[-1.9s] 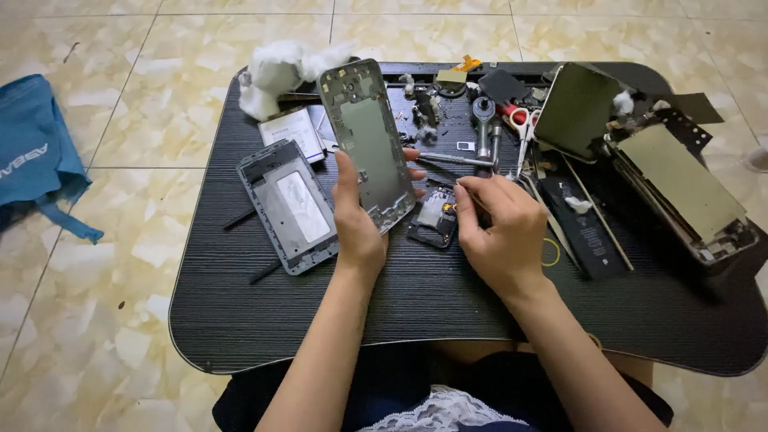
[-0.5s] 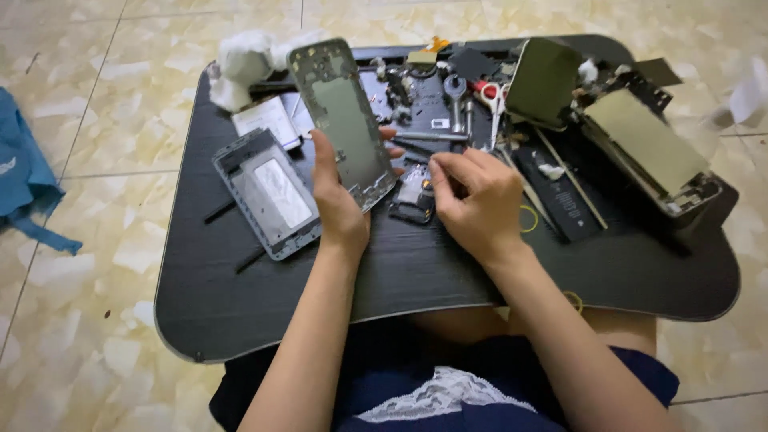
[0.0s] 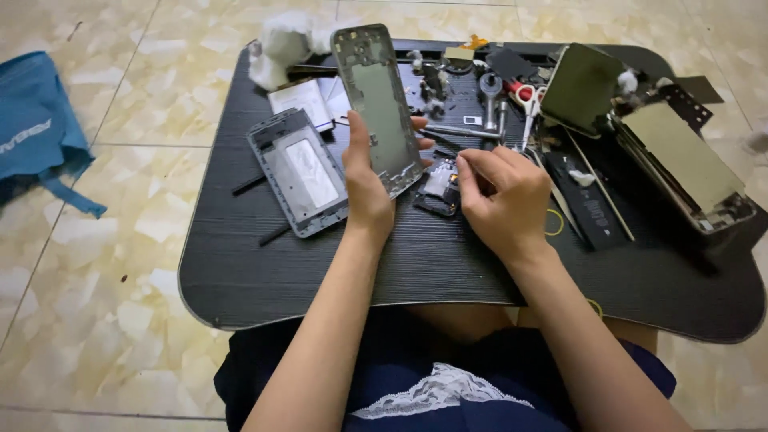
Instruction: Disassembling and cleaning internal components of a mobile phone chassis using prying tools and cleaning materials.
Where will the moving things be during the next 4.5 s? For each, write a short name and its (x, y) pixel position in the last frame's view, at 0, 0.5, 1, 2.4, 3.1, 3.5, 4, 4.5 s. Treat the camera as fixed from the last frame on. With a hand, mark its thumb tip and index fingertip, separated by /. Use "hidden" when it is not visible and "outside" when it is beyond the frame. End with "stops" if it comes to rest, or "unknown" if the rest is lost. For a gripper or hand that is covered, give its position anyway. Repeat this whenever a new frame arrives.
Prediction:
silver precision screwdriver with tapered tip: (461, 131) (461, 131) (446, 131) (462, 197) (456, 198) stops
right hand: (460, 159)/(458, 160) (470, 132)/(469, 131) (458, 117)/(449, 112) (458, 202)/(461, 187) (453, 205)/(454, 185) stops

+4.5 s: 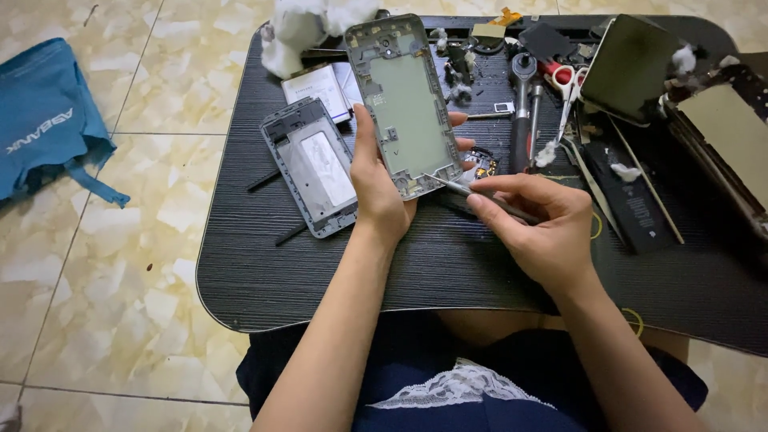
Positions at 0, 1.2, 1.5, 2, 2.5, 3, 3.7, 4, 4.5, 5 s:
grey phone back housing: (403, 106) (393, 102) (399, 101) (427, 91) (430, 95) (425, 92) (429, 95) (426, 94) (427, 92) (419, 91)
silver precision screwdriver with tapered tip: (481, 198) (504, 197) (505, 198) (490, 189) (479, 190) (478, 195) (485, 192) (497, 197) (486, 194) (495, 202)
left hand: (345, 102)/(442, 99) (349, 105)/(424, 93) (359, 103)/(431, 98) (385, 99)/(453, 116) (386, 94)/(455, 117) (380, 93)/(449, 120) (387, 95)/(457, 123) (384, 92)/(456, 118) (386, 96)/(454, 122) (378, 96)/(445, 118)
right hand: (475, 200)/(477, 179) (498, 193)/(500, 187) (495, 193)/(499, 189) (501, 181)/(491, 197) (489, 195)/(479, 184) (483, 200)/(466, 188) (489, 186)/(491, 206) (479, 200)/(480, 200) (489, 189)/(489, 218) (476, 202)/(476, 208)

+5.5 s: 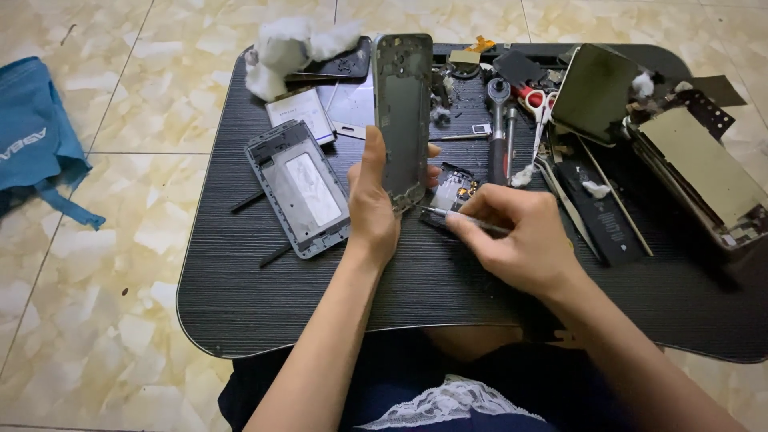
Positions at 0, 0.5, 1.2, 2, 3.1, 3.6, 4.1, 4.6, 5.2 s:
grey phone back housing: (402, 120) (403, 121) (404, 123) (404, 122) (403, 123) (391, 126) (391, 125) (387, 127) (398, 148)
silver precision screwdriver with tapered tip: (476, 222) (479, 220) (481, 215) (477, 221) (478, 224) (469, 223) (473, 227) (448, 219) (481, 170)
left hand: (365, 126)/(428, 147) (365, 127)/(429, 145) (366, 128)/(432, 151) (366, 127)/(429, 146) (365, 131)/(426, 146) (353, 130)/(418, 139) (352, 132)/(415, 138) (349, 133)/(413, 137) (341, 144)/(393, 115)
right hand: (458, 224)/(460, 224) (461, 217)/(462, 235) (454, 225)/(461, 216) (458, 225)/(457, 223) (454, 230)/(461, 224) (456, 220)/(457, 234) (457, 224)/(456, 227) (455, 215)/(454, 227) (490, 168)/(478, 187)

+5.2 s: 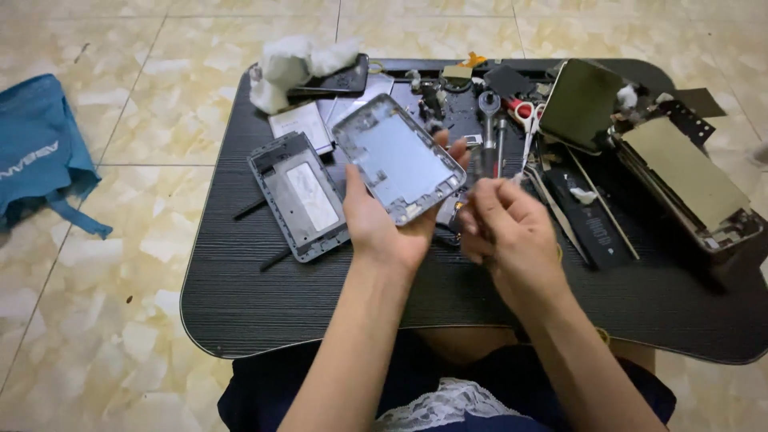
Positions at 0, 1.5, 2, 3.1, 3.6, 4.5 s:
grey phone back housing: (398, 158) (390, 139) (400, 129) (393, 141) (389, 144) (384, 136)
silver precision screwdriver with tapered tip: (478, 180) (471, 194) (450, 207) (429, 210) (425, 208) (437, 211)
left hand: (343, 154)/(394, 127) (342, 150)/(429, 136) (366, 147)/(439, 155) (354, 137)/(423, 148) (350, 136)/(424, 153) (342, 140)/(415, 136)
right hand: (486, 178)/(475, 196) (449, 208)/(453, 223) (427, 223)/(433, 215) (416, 221)/(421, 230) (420, 224)/(418, 230) (415, 221)/(423, 238)

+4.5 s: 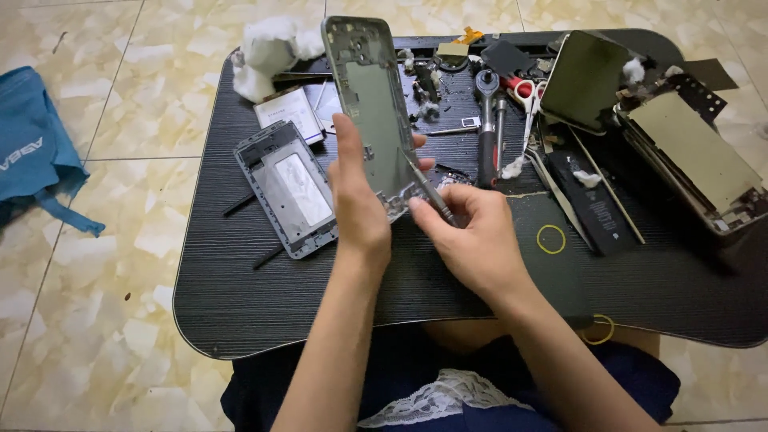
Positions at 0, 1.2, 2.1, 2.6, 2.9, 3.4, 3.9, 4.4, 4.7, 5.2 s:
grey phone back housing: (372, 116) (372, 119) (353, 132) (328, 131) (327, 132) (341, 128) (342, 128) (337, 127) (340, 121) (330, 116)
silver precision screwdriver with tapered tip: (432, 194) (444, 186) (430, 182) (479, 158) (446, 149) (434, 156) stops
slim silver metal driver shaft: (499, 136) (499, 136) (499, 136) (499, 136) (499, 136) (499, 136) (499, 136) (499, 136) (491, 114) (497, 107)
left hand: (326, 122)/(406, 114) (332, 145)/(407, 122) (310, 148)/(391, 120) (281, 149)/(358, 115) (281, 147)/(361, 118) (296, 141)/(369, 113) (306, 145)/(361, 107) (301, 146)/(359, 109) (301, 140)/(362, 101) (281, 132)/(358, 96)
right hand: (410, 205)/(419, 223) (422, 188)/(421, 211) (416, 195)/(421, 211) (483, 168)/(483, 174) (449, 160)/(455, 150) (515, 165)/(526, 148) (547, 173)/(553, 179) (537, 167)/(543, 171) (505, 128)/(515, 128) (502, 127)/(510, 132)

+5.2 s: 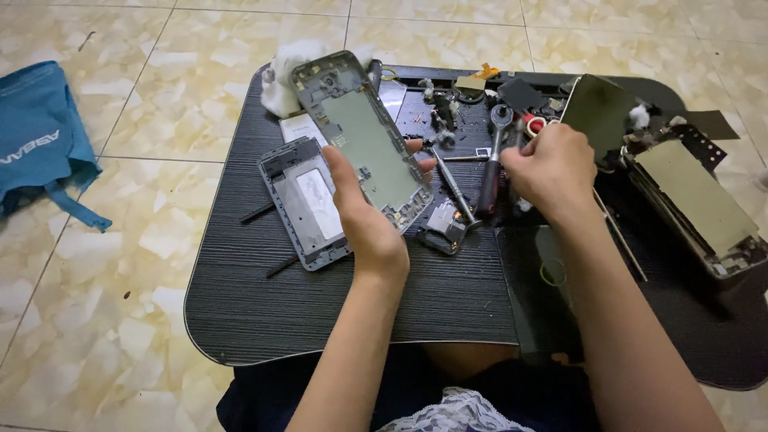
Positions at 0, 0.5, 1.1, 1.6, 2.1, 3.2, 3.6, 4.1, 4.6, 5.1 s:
grey phone back housing: (361, 140) (361, 145) (359, 144) (354, 146) (317, 147) (333, 151) (335, 153) (338, 153) (339, 153) (354, 147)
silver precision screwdriver with tapered tip: (454, 186) (454, 186) (454, 186) (454, 186) (454, 186) (454, 186) (454, 186) (454, 186) (460, 192) (442, 222)
slim silver metal driver shaft: (520, 144) (499, 178) (493, 180) (539, 148) (518, 146) (512, 156) stops
left hand: (315, 152)/(387, 123) (316, 157)/(385, 124) (312, 152)/(382, 120) (305, 154)/(380, 122) (270, 154)/(345, 130) (295, 162)/(344, 125) (298, 164)/(350, 128) (293, 159)/(366, 138) (293, 159)/(369, 138) (317, 155)/(367, 123)
right hand: (515, 159)/(522, 164) (504, 159)/(490, 167) (503, 171)/(492, 175) (530, 170)/(541, 168) (525, 158)/(533, 153) (532, 174)/(540, 164) (537, 202)/(549, 195) (496, 177)/(499, 182) (470, 210)/(477, 210) (561, 157)/(584, 126)

